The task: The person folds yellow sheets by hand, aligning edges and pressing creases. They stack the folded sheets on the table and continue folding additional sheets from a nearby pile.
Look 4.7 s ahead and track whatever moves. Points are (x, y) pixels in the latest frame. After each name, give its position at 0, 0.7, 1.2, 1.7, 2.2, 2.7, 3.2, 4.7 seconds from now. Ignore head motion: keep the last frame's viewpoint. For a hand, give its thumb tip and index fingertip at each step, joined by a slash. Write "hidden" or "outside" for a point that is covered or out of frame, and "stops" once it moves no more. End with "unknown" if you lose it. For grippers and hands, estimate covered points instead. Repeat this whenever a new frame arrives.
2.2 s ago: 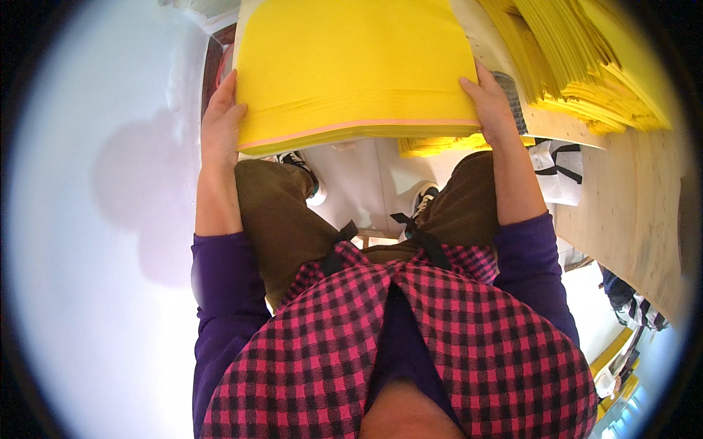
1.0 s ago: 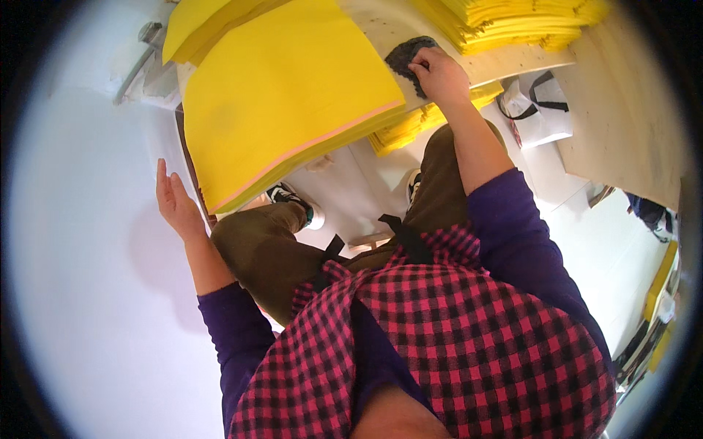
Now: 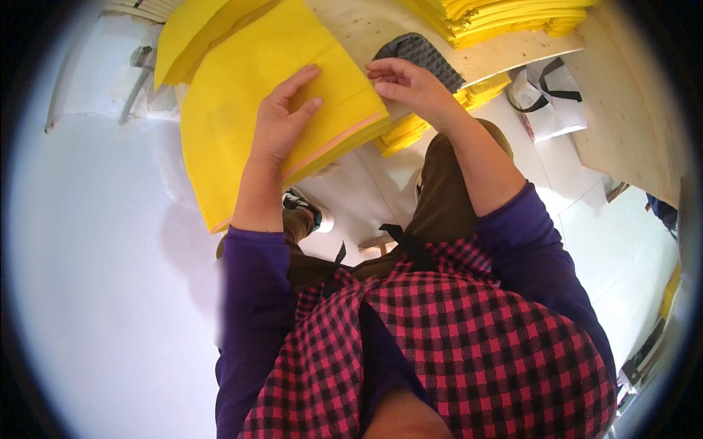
left hand: (320, 101)/(318, 74) (326, 105)/(326, 77) (329, 108)/(327, 78) (333, 110)/(329, 77) (332, 107)/(330, 77) (328, 106)/(329, 79) (326, 103)/(328, 78) (330, 110)/(328, 79)
right hand: (372, 83)/(367, 68) (374, 97)/(360, 68) (365, 85)/(357, 63) (356, 82)/(355, 59) (356, 83)/(369, 55) (359, 87)/(363, 72) (361, 86)/(363, 77) (353, 81)/(356, 76)

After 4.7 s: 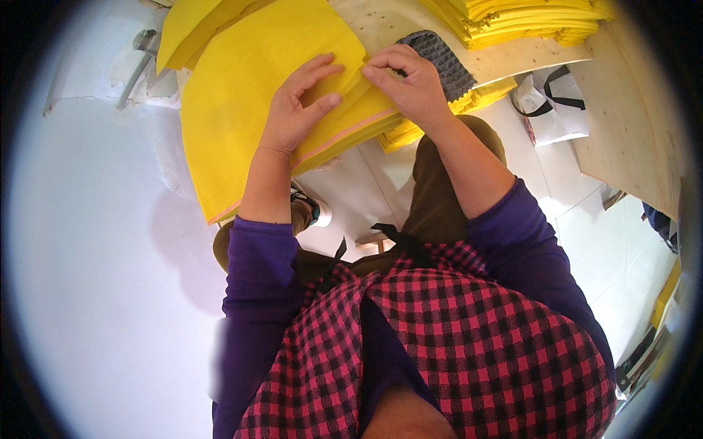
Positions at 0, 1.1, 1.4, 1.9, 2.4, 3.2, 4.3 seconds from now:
stack of yellow sheets with a pink divider: (278, 99) (277, 98) (275, 98) (272, 101) (271, 104) (264, 107) (269, 112)
left hand: (341, 101)/(340, 70) (323, 93)/(325, 68) (321, 91)/(324, 70) (336, 97)/(331, 65) (319, 84)/(310, 48) (327, 88)/(332, 65) (329, 92)/(331, 61)
right hand: (367, 73)/(370, 69) (431, 64)/(437, 55) (384, 53)/(378, 30) (325, 55)/(329, 44) (389, 87)/(382, 78) (347, 55)/(355, 48) (367, 70)/(370, 65)

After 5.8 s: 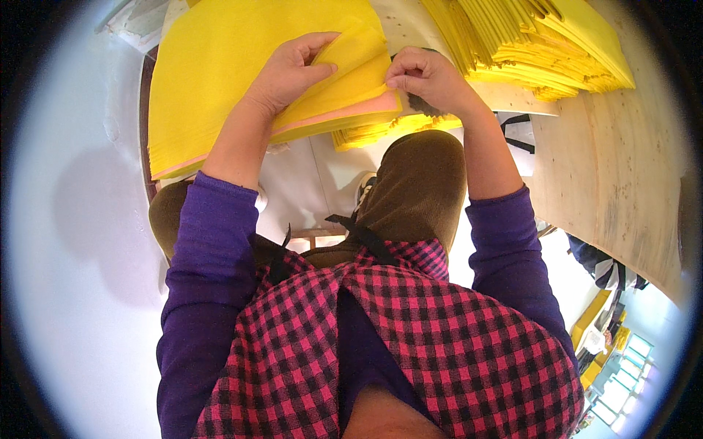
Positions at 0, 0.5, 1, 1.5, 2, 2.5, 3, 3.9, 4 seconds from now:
left hand: (334, 69)/(339, 41) (335, 69)/(343, 43) (336, 69)/(344, 42) (336, 68)/(344, 42) (336, 65)/(346, 41) (339, 61)/(345, 40) (337, 61)/(339, 24) stops
right hand: (392, 83)/(393, 79) (376, 51)/(374, 53) (383, 60)/(374, 46) (372, 49)/(369, 34) (371, 39)/(366, 30) (371, 36)/(366, 30) (375, 21)/(369, 17) (384, 86)/(384, 78) (385, 85)/(385, 78)

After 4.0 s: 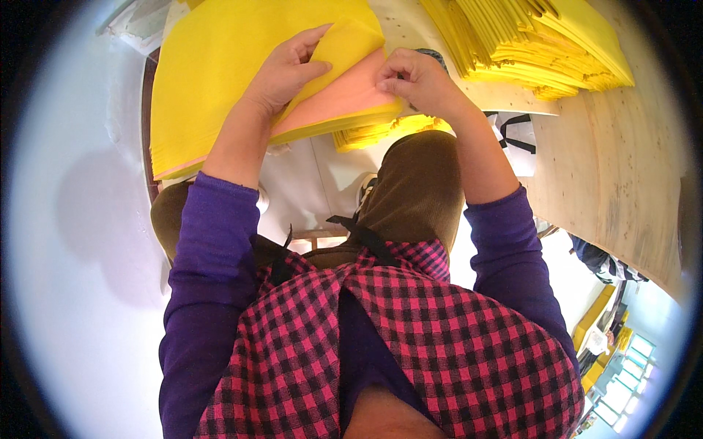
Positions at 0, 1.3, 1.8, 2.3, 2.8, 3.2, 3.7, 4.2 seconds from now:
left hand: (332, 67)/(339, 28) (336, 69)/(340, 37) (334, 67)/(340, 38) (330, 64)/(343, 39) (332, 61)/(340, 35) (325, 68)/(336, 32) (319, 57)/(330, 20) (316, 59)/(338, 47)
right hand: (383, 87)/(383, 80) (371, 48)/(368, 33) (381, 58)/(383, 38) (377, 65)/(378, 42) (363, 45)/(365, 26) (389, 45)/(391, 33) (420, 84)/(424, 81) (393, 102)/(390, 90)

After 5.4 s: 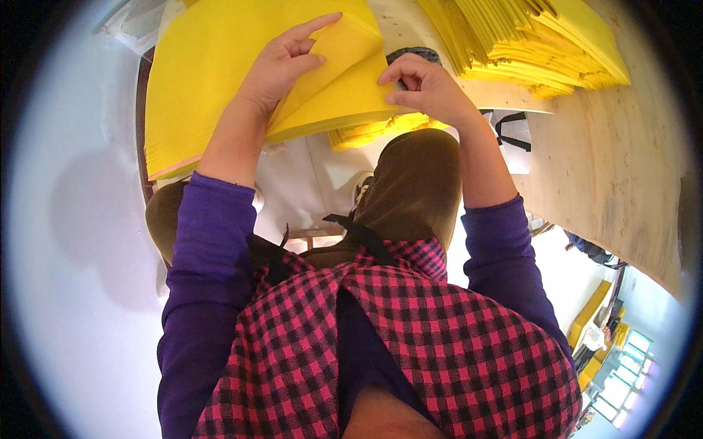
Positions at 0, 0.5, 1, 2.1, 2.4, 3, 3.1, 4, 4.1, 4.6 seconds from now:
left hand: (323, 62)/(339, 25) (324, 67)/(344, 52) (323, 71)/(343, 36) stops
right hand: (390, 96)/(386, 82) (375, 69)/(378, 66) (384, 68)/(387, 58) (410, 79)/(416, 71) (414, 76)/(419, 73) (383, 87)/(385, 81) (384, 81)/(386, 78) (359, 40)/(368, 45) (359, 39)/(369, 44) (370, 41)/(375, 39)

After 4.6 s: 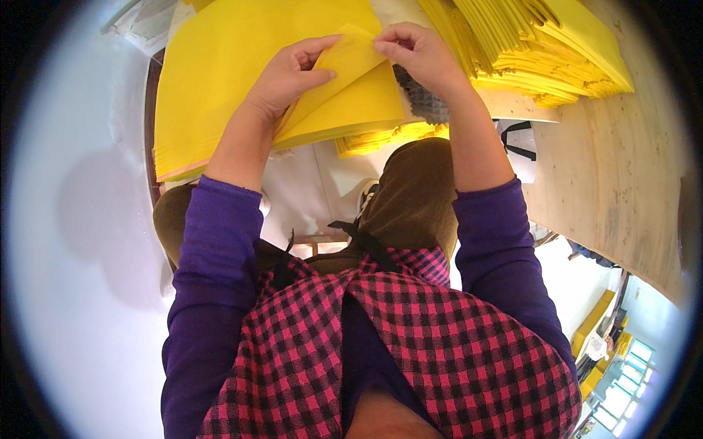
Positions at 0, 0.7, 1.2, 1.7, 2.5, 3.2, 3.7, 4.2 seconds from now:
right hand: (376, 51)/(381, 48) (389, 90)/(391, 87) (367, 51)/(374, 49) (396, 94)/(397, 82) (392, 112)/(390, 96) (394, 99)/(397, 97) (419, 85)/(426, 84) (404, 97)/(406, 88)

